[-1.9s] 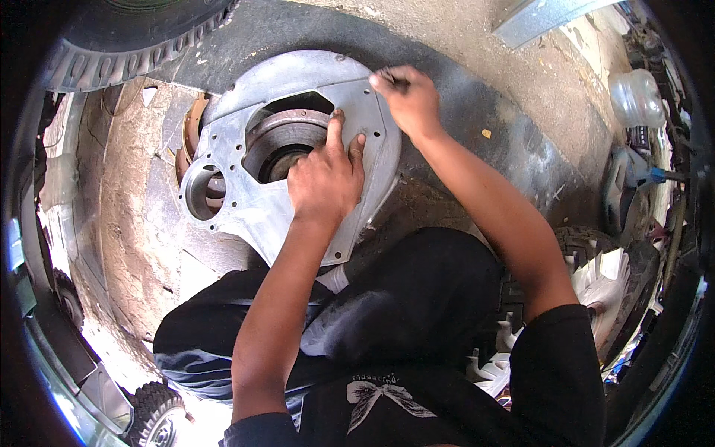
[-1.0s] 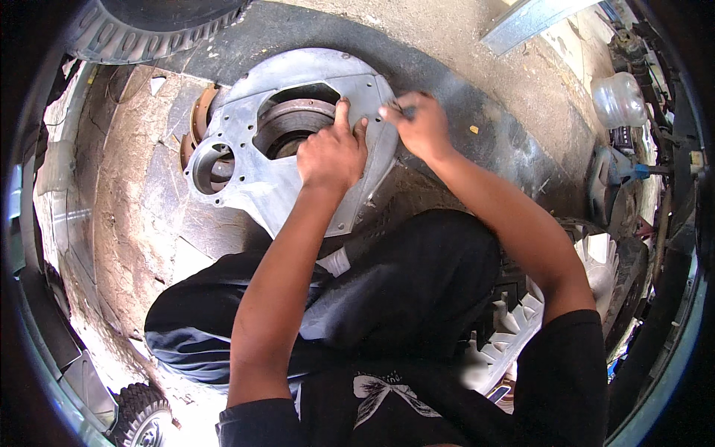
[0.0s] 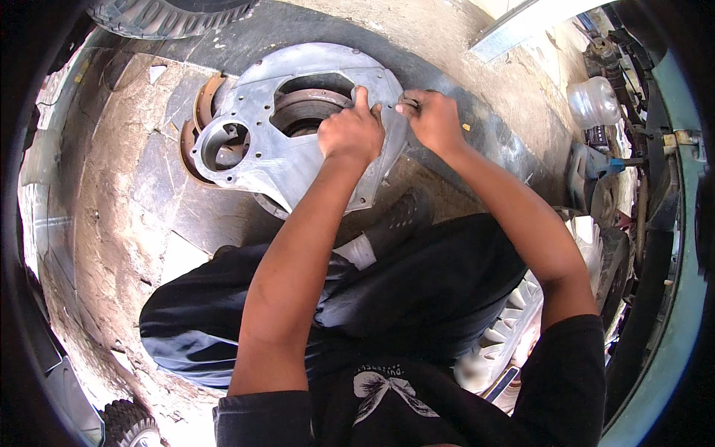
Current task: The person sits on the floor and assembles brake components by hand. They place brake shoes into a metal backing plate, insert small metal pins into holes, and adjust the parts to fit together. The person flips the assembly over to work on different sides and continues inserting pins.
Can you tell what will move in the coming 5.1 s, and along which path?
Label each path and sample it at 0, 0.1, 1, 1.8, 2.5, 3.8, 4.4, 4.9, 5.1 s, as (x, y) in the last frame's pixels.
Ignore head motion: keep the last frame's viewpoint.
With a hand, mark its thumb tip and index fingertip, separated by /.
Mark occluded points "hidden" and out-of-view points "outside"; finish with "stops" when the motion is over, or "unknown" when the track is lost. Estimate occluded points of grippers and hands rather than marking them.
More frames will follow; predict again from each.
small folded piece of sandpaper: (408, 104) (406, 95) (405, 103) (394, 86) (396, 69) (397, 71) (397, 83) (395, 71) (392, 76)
left hand: (375, 109)/(355, 96) (377, 109)/(356, 93) (373, 110)/(353, 92) (369, 113)/(346, 94) (377, 113)/(354, 95) (387, 118)/(370, 85) stops
right hand: (396, 107)/(402, 99) (393, 98)/(401, 92) (391, 105)/(398, 96) (381, 88)/(388, 83) (380, 69)/(390, 65) (383, 67)/(382, 72) (382, 77)/(386, 84) (381, 65)/(387, 72) (377, 68)/(384, 78)

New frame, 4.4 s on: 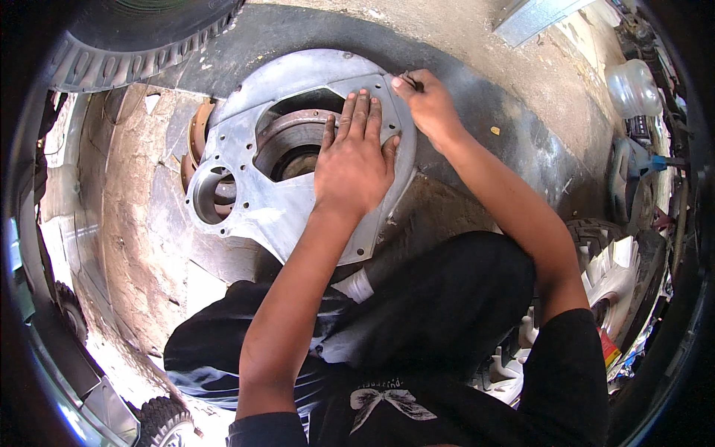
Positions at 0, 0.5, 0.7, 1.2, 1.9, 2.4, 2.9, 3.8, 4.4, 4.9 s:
grey cast metal housing plate: (304, 158) (305, 155) (302, 156) (309, 152) (308, 151) (307, 151) (314, 150) (305, 158) (295, 153) (286, 140)
small folded piece of sandpaper: (410, 82) (407, 66) (403, 73) (400, 74) (406, 89) (395, 74) (399, 85) (417, 117) (454, 107) (553, 261)
right hand: (390, 78)/(399, 82) (388, 62)/(398, 68) (383, 67)/(395, 76) (379, 70)/(393, 74) (396, 73)/(397, 81) (385, 68)/(386, 76) (400, 74)/(389, 87) (397, 109)/(400, 116) (436, 108)/(443, 101) (547, 265)/(550, 234)

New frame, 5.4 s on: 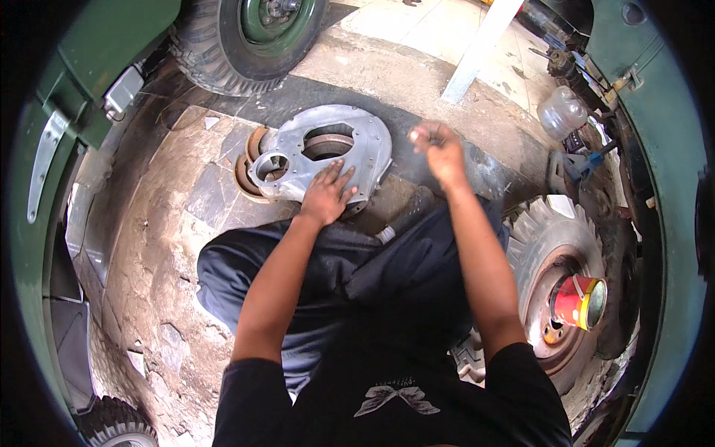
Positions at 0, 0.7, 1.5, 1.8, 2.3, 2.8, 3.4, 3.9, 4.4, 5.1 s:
small folded piece of sandpaper: (422, 137) (407, 154) (393, 178) (391, 184) (385, 177) (378, 170) (377, 177) (385, 160) (381, 166) (380, 157)
left hand: (356, 192)/(349, 167) (339, 215)/(344, 165) (363, 213)/(352, 164) (360, 214)/(350, 166) (361, 203)/(344, 165) (356, 176)/(332, 145) (355, 175)/(335, 145) (356, 178)/(336, 146) (355, 177)/(335, 145) (352, 173)/(334, 142)
right hand: (411, 133)/(416, 125) (411, 147)/(405, 149) (395, 169)/(395, 177) (389, 177)/(393, 184) (385, 172)/(390, 173) (377, 166)/(381, 166) (371, 172)/(376, 173) (381, 156)/(386, 158) (377, 162)/(383, 163) (377, 154)/(379, 158)

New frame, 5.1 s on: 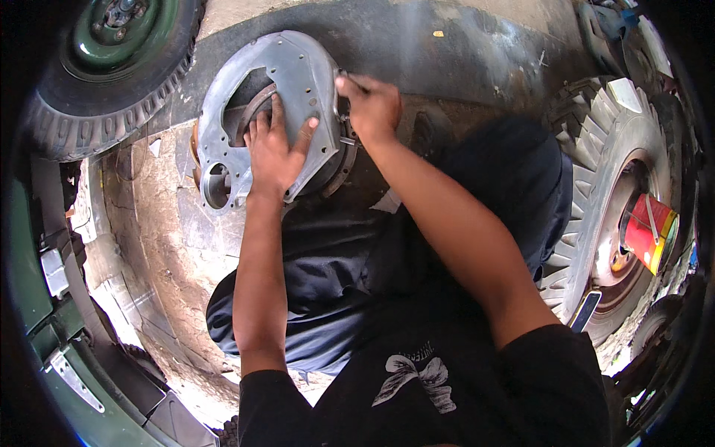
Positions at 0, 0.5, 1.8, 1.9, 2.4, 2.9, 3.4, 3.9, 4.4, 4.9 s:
grey cast metal housing plate: (270, 121) (268, 122) (267, 121) (269, 119) (268, 117) (259, 102) (230, 109) (208, 90) (190, 108) (177, 108)
small folded piece of sandpaper: (343, 80) (345, 112) (337, 95) (343, 77) (355, 43) (363, 36) (353, 42) (336, 59) (256, 44) (223, 51)
left hand: (316, 123)/(273, 96) (314, 127)/(273, 99) (320, 134)/(267, 103) (335, 145)/(276, 101) (304, 183)/(309, 130) (248, 163)/(251, 139) (154, 175)/(148, 163) (131, 104)/(134, 130) (114, 96)/(129, 127) (108, 80)/(129, 105)
right hand: (335, 81)/(345, 81) (337, 106)/(347, 104) (331, 95)/(339, 91) (336, 77)/(343, 78) (361, 35)/(355, 37) (372, 28)/(364, 31) (361, 34)/(354, 37) (343, 48)/(337, 51) (256, 47)/(255, 36) (223, 54)/(224, 43)

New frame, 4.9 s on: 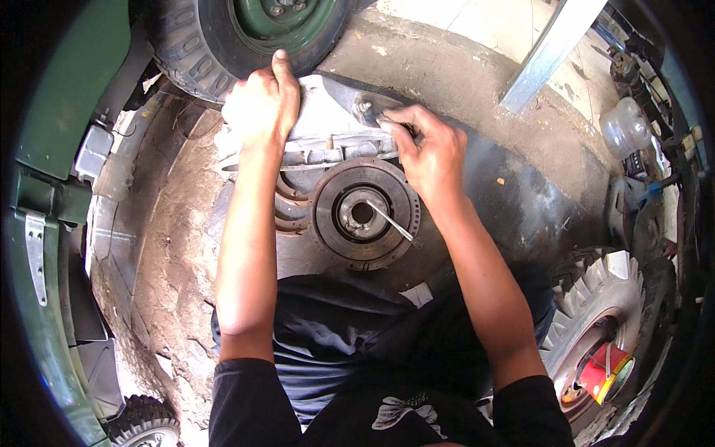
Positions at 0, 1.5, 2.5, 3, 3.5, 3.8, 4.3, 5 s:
grey cast metal housing plate: (313, 125) (327, 125) (345, 147) (341, 146) (335, 141) (344, 142) (342, 141) (346, 137)
small folded piece of sandpaper: (388, 120) (410, 121) (428, 141) (407, 146) (413, 133) (406, 149) (390, 156) (413, 136)
left hand: (282, 50)/(272, 85) (294, 54)/(280, 81) (315, 143)/(281, 132) (325, 143)/(278, 127) (317, 136)/(271, 125) (330, 137)/(279, 125) (328, 140)/(275, 132) (330, 131)/(276, 125)
right hand: (387, 122)/(392, 115) (407, 118)/(413, 112) (423, 137)/(426, 136) (405, 145)/(416, 144) (409, 138)/(417, 136) (404, 144)/(409, 142) (390, 151)/(397, 151) (411, 136)/(415, 134)

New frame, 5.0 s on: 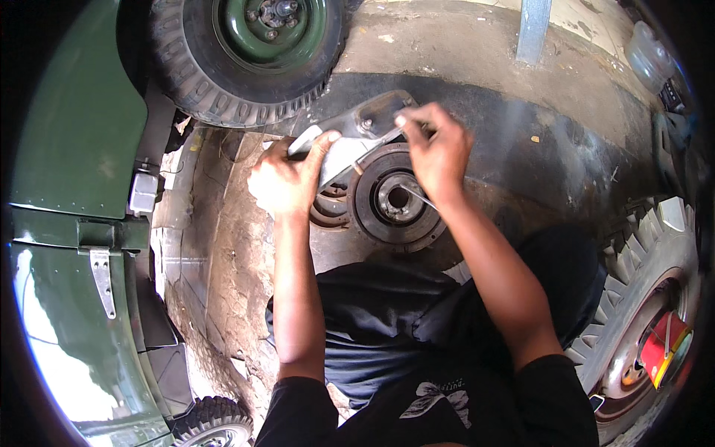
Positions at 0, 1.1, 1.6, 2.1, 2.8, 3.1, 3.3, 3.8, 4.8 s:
grey cast metal housing plate: (349, 136) (358, 141) (358, 145) (357, 152) (370, 177) (369, 185) (376, 187) (378, 192) (385, 196)
small folded piece of sandpaper: (406, 118) (404, 105) (407, 102) (408, 103) (439, 113) (448, 137) (451, 136) (460, 118) (437, 196)
left hand: (330, 136)/(286, 143) (346, 145)/(300, 146) (350, 153)/(305, 151) (343, 162)/(303, 157) (376, 212)/(346, 187) (375, 236)/(382, 213) (397, 249)/(403, 225) (416, 254)/(426, 225) (386, 201)/(382, 193)
right hand: (404, 119)/(407, 117) (393, 106)/(399, 103) (403, 103)/(408, 101) (403, 102)/(408, 100) (440, 104)/(440, 107) (447, 123)/(445, 127) (450, 124)/(450, 128) (458, 108)/(461, 106) (433, 198)/(429, 190)

